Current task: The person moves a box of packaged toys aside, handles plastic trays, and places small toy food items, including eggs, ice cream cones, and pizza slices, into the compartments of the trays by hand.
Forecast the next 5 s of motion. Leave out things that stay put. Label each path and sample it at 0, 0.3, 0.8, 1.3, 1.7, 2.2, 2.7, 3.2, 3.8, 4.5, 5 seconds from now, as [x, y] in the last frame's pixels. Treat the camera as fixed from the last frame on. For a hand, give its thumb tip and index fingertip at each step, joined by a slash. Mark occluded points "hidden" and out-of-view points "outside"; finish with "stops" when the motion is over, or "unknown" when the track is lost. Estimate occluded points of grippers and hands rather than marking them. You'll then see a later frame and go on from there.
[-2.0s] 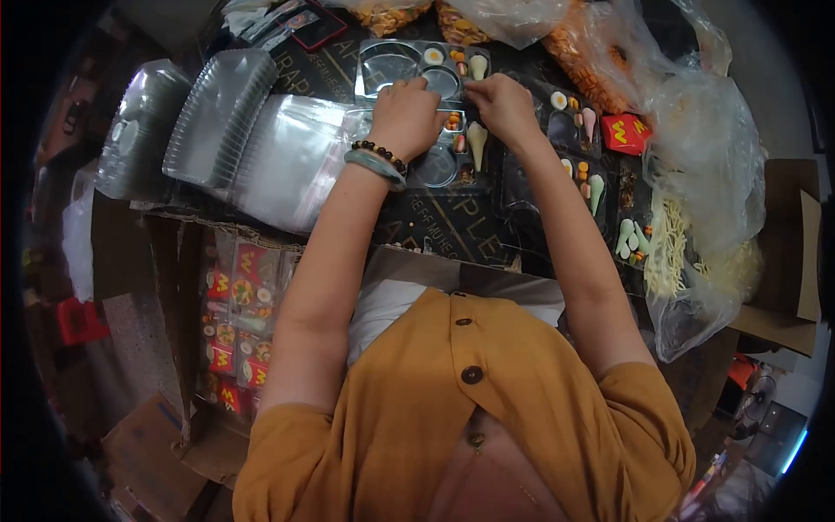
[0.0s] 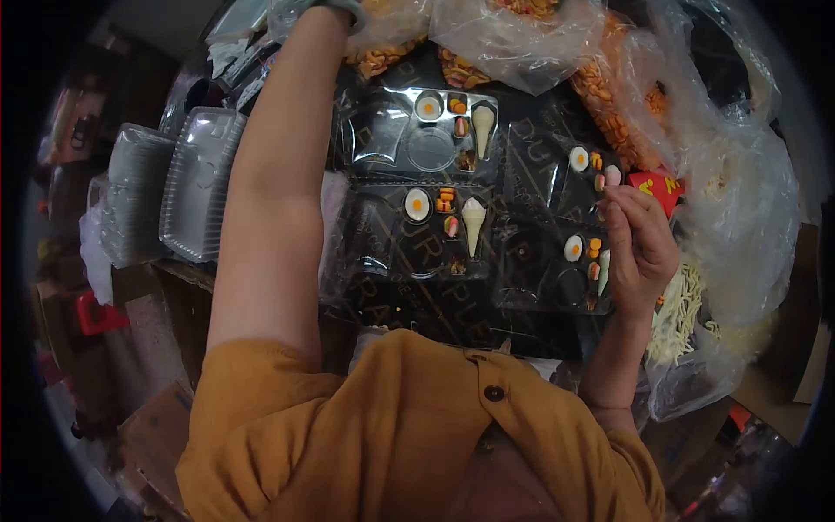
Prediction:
handful of toy pizza slices: hidden [407, 59] [547, 271] [537, 295] [556, 267] [575, 248] [573, 249] [558, 286] [547, 280] [553, 296] [554, 275]
left hand: outside [380, 48]/[405, 33] [547, 265]/[552, 248] [558, 283]/[565, 272] [564, 276]/[569, 263] [567, 269]/[568, 255] [575, 275]/[573, 257] [570, 299]/[572, 279] [556, 282]/[559, 259] [569, 279]/[565, 280] [559, 281]/[552, 270]
right hand: [612, 212]/[613, 199] [582, 233]/[579, 221] [566, 271]/[566, 253] [592, 294]/[596, 287] [582, 294]/[585, 284] [576, 283]/[573, 274] [578, 272]/[570, 259] [587, 300]/[587, 283] [573, 293]/[575, 285] [597, 301]/[592, 290] [586, 304]/[589, 298]

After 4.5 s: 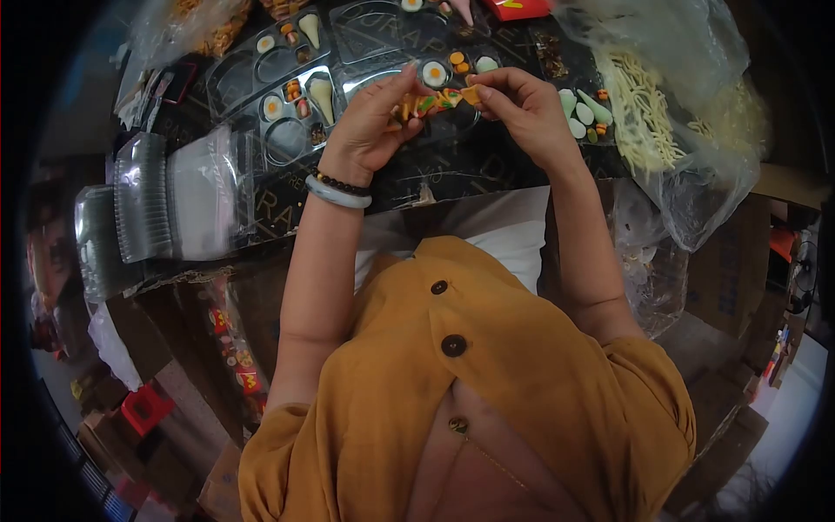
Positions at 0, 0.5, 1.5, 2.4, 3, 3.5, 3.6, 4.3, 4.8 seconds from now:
handful of toy pizza slices: [420, 104] [434, 99] [435, 90] [403, 107] [447, 100] [452, 99] [452, 100] [453, 102] [440, 100]
left hand: [418, 76]/[425, 85] [441, 102]/[430, 96] [437, 91]/[438, 73] [408, 105]/[410, 78] [434, 109]/[436, 103] [438, 110]/[434, 103] [439, 109]/[434, 104] [435, 92]/[431, 89] [429, 84]/[445, 82]
right hand: [480, 88]/[472, 84] [482, 106]/[481, 99] [647, 234]/[651, 219] [459, 104]/[461, 96] [471, 101]/[474, 86] [481, 103]/[478, 97] [482, 104]/[480, 98] [478, 98]/[483, 89] [454, 104]/[451, 91]

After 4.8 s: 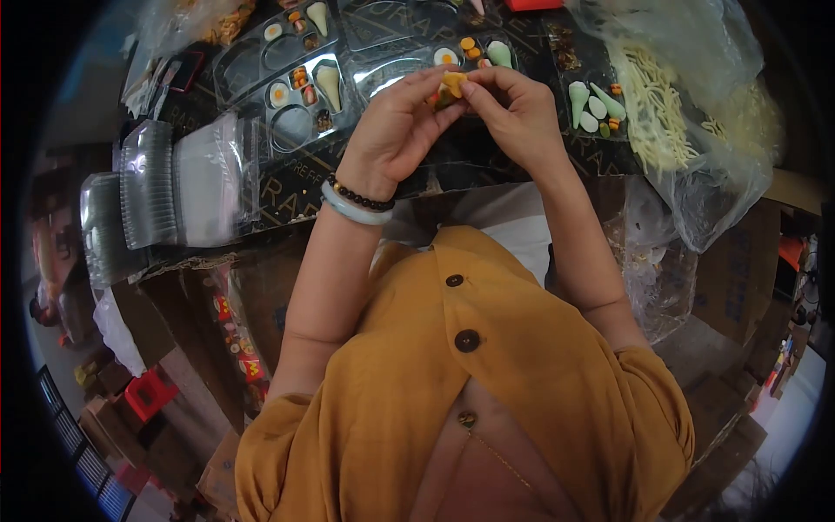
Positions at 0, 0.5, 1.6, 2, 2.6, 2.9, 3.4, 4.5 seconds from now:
handful of toy pizza slices: [449, 87] [459, 92] [458, 98] [464, 101] [477, 95] stops
left hand: [437, 71]/[453, 70] [439, 91]/[444, 83] [443, 95]/[453, 69] [462, 111]/[454, 54] [450, 106]/[466, 70] [455, 104]/[456, 93] [455, 101]/[449, 91] [429, 72]/[421, 33]
right hand: [463, 92]/[460, 79] [492, 98]/[486, 89] [515, 89]/[504, 76] [475, 105]/[470, 96] [492, 101]/[492, 97] [499, 107]/[504, 99] [486, 111]/[489, 102] [632, 258]/[640, 259]

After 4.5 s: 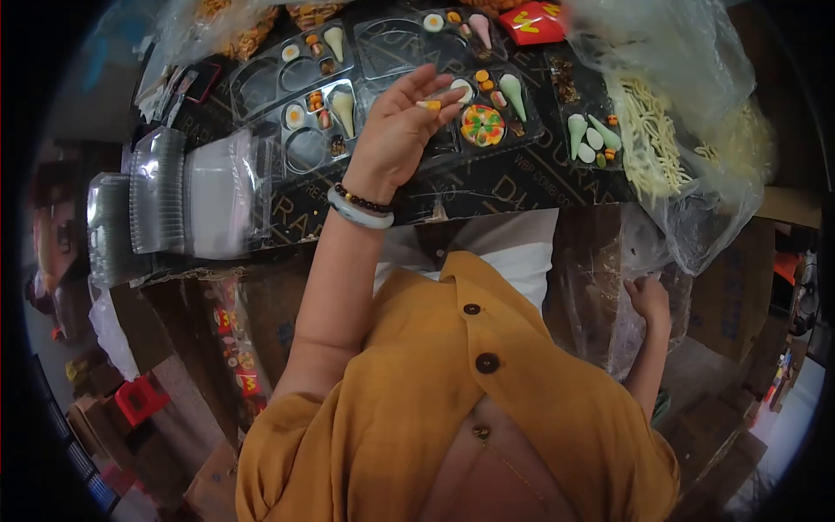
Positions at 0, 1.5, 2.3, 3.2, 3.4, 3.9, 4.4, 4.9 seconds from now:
toy pizza slice: [431, 104] [439, 38] stops
left hand: [441, 106]/[434, 67] [400, 79]/[411, 73] [404, 78]/[408, 75] [400, 91]/[403, 87] [400, 93]/[402, 89] [421, 53]/[436, 36] [427, 56]/[436, 44] [312, 23]/[319, 3]
right hand: [627, 282]/[635, 283] [445, 38]/[458, 36] [489, 53]/[489, 52] [482, 61]/[482, 52] [478, 58]/[478, 50] [457, 46]/[459, 44] [468, 55]/[470, 51] [655, 281]/[656, 281]

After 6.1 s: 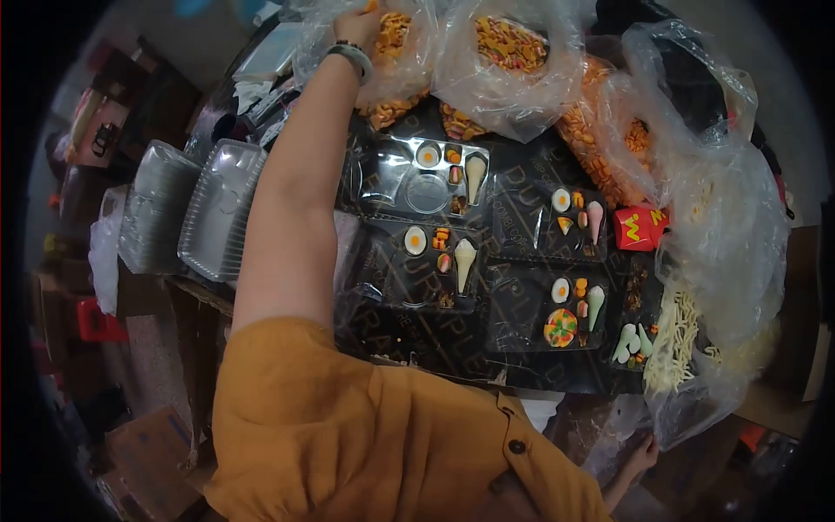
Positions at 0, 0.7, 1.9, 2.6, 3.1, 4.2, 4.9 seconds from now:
handful of toy pizza slices: [370, 8] [449, 105] [542, 231] [555, 226] [564, 224] stops
left hand: [376, 10]/[377, 12] [448, 95]/[465, 86] [555, 237]/[551, 221] [547, 219]/[546, 210] [558, 226]/[554, 215] [556, 193]/[554, 197] [549, 204]/[549, 198]
right hand: [651, 435]/[651, 433] [615, 340]/[624, 323] [581, 232]/[584, 233] [567, 236]/[566, 226] [577, 235]/[577, 228] [570, 240]/[570, 226] [588, 227]/[586, 218]

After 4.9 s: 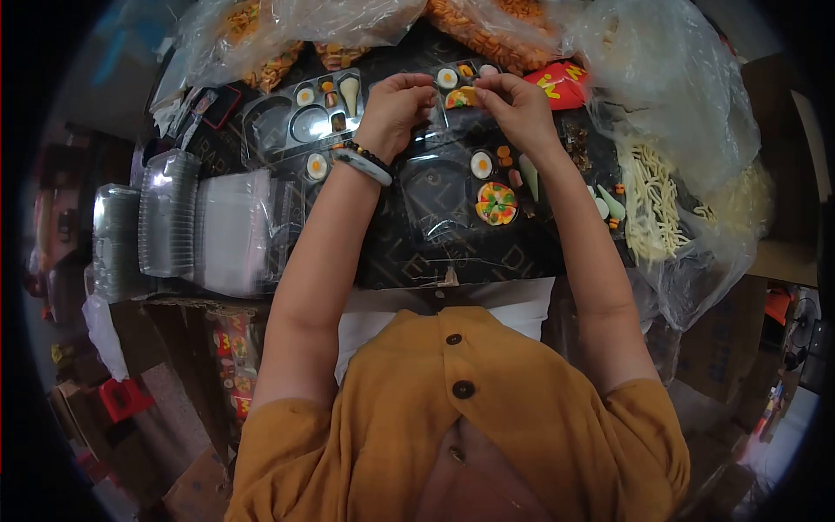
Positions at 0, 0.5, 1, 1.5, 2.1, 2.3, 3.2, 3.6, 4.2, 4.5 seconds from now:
left hand: [431, 84]/[432, 81] [449, 107]/[437, 102] [470, 111]/[460, 68] [455, 106]/[453, 99] [458, 114]/[448, 91] [468, 112]/[460, 72] [464, 116]/[452, 106] stops
right hand: [479, 90]/[476, 84] [472, 119]/[471, 109] [460, 101]/[457, 96] [484, 106]/[484, 99] [490, 111]/[492, 98] [467, 105]/[464, 95] [484, 117]/[490, 109] [482, 100]/[485, 97] [483, 119]/[488, 113] [478, 121]/[488, 120]

